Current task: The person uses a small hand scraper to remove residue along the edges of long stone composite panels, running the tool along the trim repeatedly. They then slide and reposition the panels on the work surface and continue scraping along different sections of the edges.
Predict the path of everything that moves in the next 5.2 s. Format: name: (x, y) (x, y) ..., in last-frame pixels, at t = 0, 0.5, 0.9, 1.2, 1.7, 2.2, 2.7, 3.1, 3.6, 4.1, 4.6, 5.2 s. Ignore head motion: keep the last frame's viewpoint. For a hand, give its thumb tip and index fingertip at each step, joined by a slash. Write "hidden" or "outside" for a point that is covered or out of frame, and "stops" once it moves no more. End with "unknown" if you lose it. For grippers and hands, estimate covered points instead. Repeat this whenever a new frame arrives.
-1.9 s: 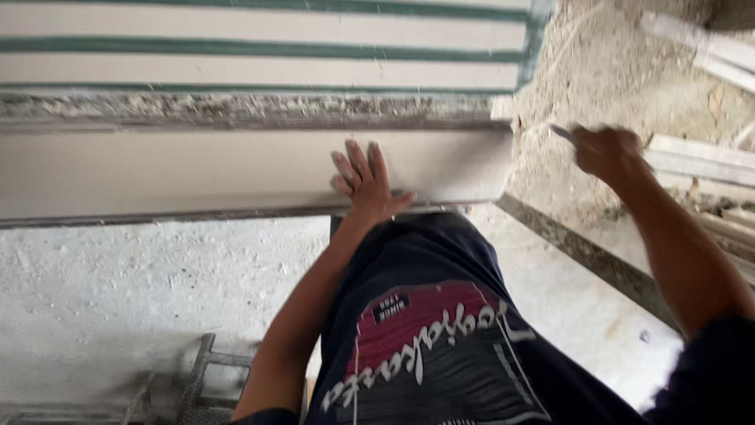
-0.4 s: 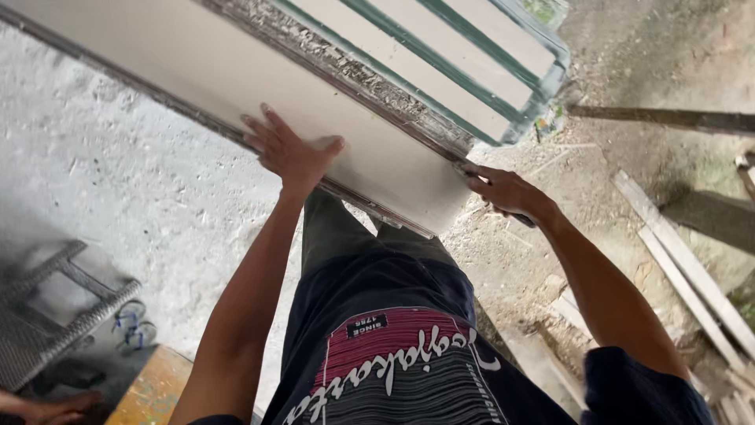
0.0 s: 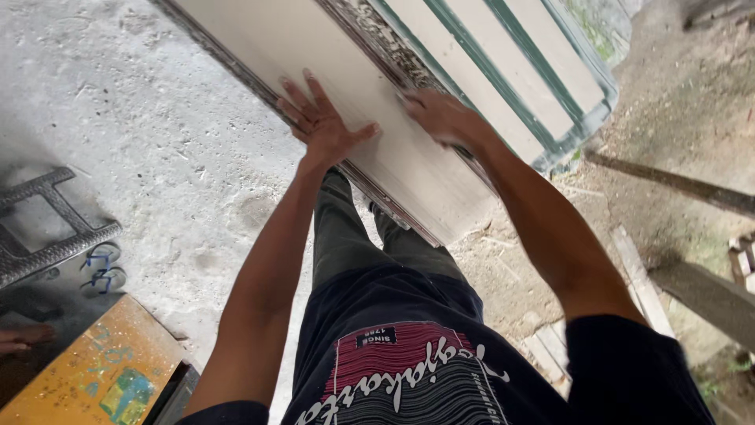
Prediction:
small hand scraper with dark handle: (434, 123) (486, 162) outside outside outside outside outside outside outside outside outside outside
left hand: (376, 130)/(305, 78) (321, 49)/outside (334, 58)/(254, 17) (342, 67)/(266, 20) (356, 78)/(292, 36) (313, 94)/(315, 67) outside outside outside outside outside outside
right hand: (407, 105)/(406, 93) (449, 135)/(451, 127) outside outside outside outside outside outside outside outside outside outside

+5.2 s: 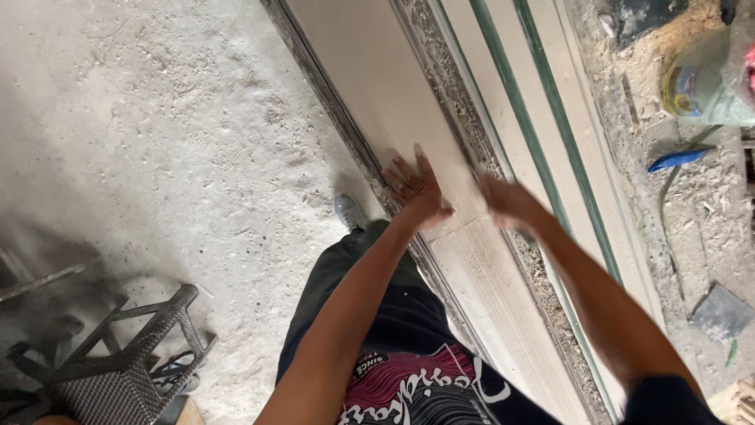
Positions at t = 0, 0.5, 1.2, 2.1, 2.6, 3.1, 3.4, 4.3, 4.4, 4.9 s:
small hand scraper with dark handle: (501, 210) (442, 86) (433, 80) (421, 28) (478, 180) outside (433, 70) outside outside outside
left hand: (456, 209)/(416, 154) (462, 220)/(423, 160) (344, 8)/outside (350, 41)/outside outside outside outside outside outside outside
right hand: (483, 186)/(481, 176) (436, 82)/(433, 69) (421, 67)/(422, 58) (396, 23)/(391, 10) (455, 160)/(459, 146) outside (407, 53)/(410, 40) outside outside outside

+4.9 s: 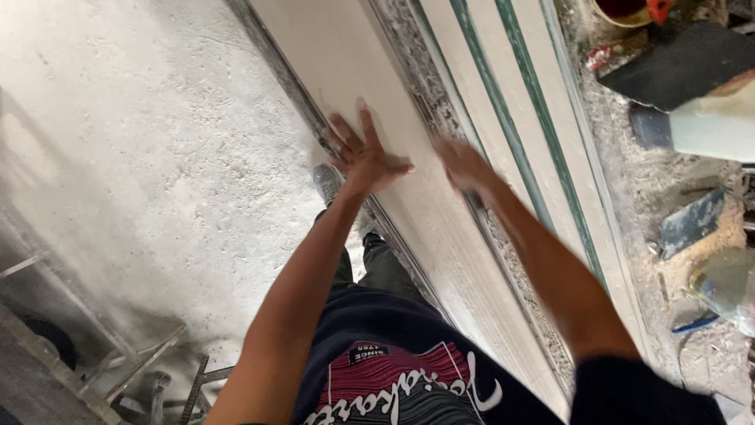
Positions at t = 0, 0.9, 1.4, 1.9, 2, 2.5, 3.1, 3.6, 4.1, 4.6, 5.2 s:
small hand scraper with dark handle: (464, 183) (412, 82) (471, 191) (431, 129) (453, 176) (404, 99) (385, 68) (382, 62) (390, 87) (425, 142) (429, 156)
left hand: (412, 167)/(357, 108) (383, 93)/(318, 14) (385, 107)/(326, 36) (368, 86)/(322, 6) (356, 71)/outside (345, 63)/outside (345, 65)/outside (347, 64)/outside (346, 66)/outside (342, 73)/(309, 2) (337, 90)/(311, 12)
right hand: (438, 140)/(438, 138) (388, 47)/(385, 61) (436, 133)/(436, 139) (399, 79)/(404, 81) (422, 123)/(426, 126) (368, 28)/(374, 45) (361, 18)/(365, 29) (352, 5)/(354, 13) (349, 3)/(351, 23) (396, 119)/(405, 109) (411, 121)/(405, 105)

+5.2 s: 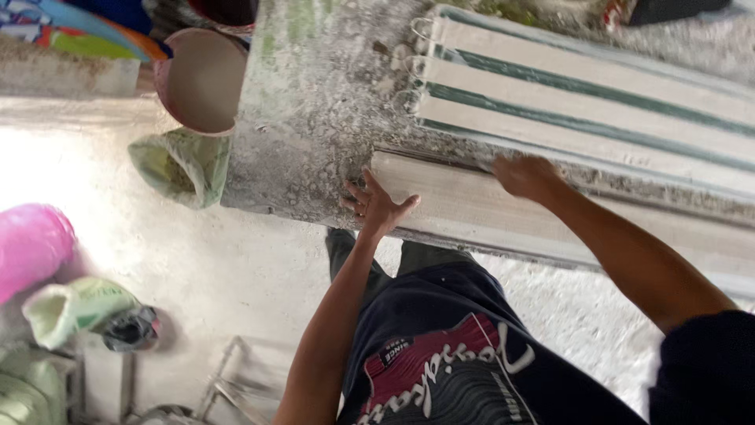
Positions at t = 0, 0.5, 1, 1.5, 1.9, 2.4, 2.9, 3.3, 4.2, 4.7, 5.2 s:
small hand scraper with dark handle: (519, 176) (469, 181) (381, 186) (287, 192) (206, 197) (277, 249) (318, 298) (414, 344) (606, 344) (717, 336) outside
left hand: (421, 196)/(364, 166) (376, 218)/(362, 186) (226, 169)/(226, 172) (203, 152)/(213, 159) (206, 153)/(217, 166) (211, 132)/(215, 142) (336, 204)/(344, 178) (449, 245)/(465, 216) (664, 291)/(700, 263) (665, 304)/(704, 258) (651, 300)/(689, 254)
right hand: (483, 166)/(467, 157) (436, 164)/(440, 168) (198, 225)/(197, 221) (225, 220)/(230, 218) (220, 206)/(224, 210) (281, 266)/(284, 261) (327, 278)/(327, 283) (424, 334)/(420, 332) (630, 346)/(611, 334) (749, 336)/(732, 329) outside

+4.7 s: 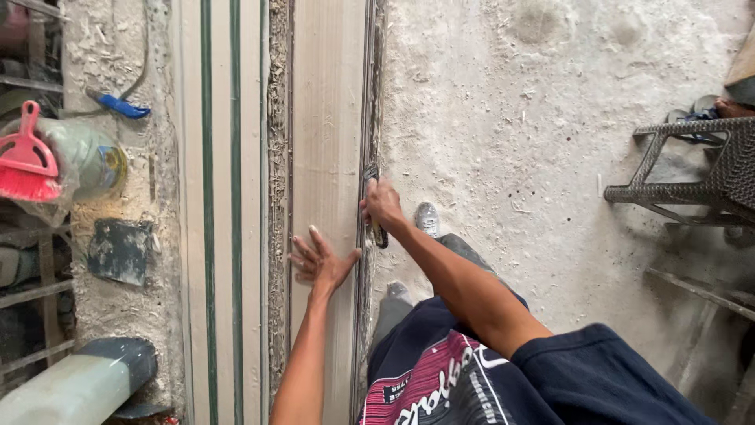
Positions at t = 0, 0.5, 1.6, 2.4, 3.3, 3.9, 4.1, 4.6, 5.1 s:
small hand scraper with dark handle: (376, 213) (365, 112) outside outside outside outside outside outside outside
left hand: (362, 253)/(309, 229) (359, 274)/(307, 247) (361, 135)/(314, 114) (354, 40)/(307, 22) outside outside outside outside outside
right hand: (370, 178)/(368, 193) (355, 95)/(347, 104) outside outside outside outside outside outside outside

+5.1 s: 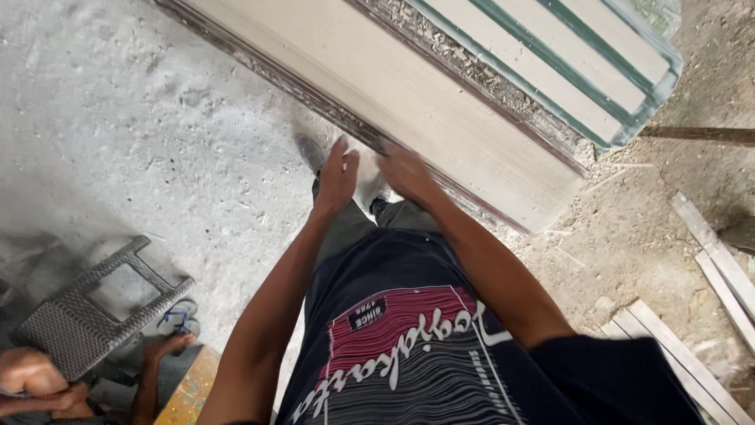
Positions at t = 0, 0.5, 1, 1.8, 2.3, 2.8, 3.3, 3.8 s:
small hand scraper with dark handle: (395, 161) (482, 221) (313, 100) (294, 105) (441, 190) (271, 56) outside outside
left hand: (355, 152)/(343, 134) (414, 183)/(416, 162) (302, 111)/(277, 65) (297, 131)/(274, 91) (418, 195)/(425, 162) (260, 71)/(234, 39) (92, 25)/(68, 7) outside
right hand: (377, 159)/(378, 140) (466, 209)/(470, 193) (274, 67)/(290, 77) (261, 71)/(279, 57) (416, 167)/(425, 149) (231, 36)/(250, 34) outside outside

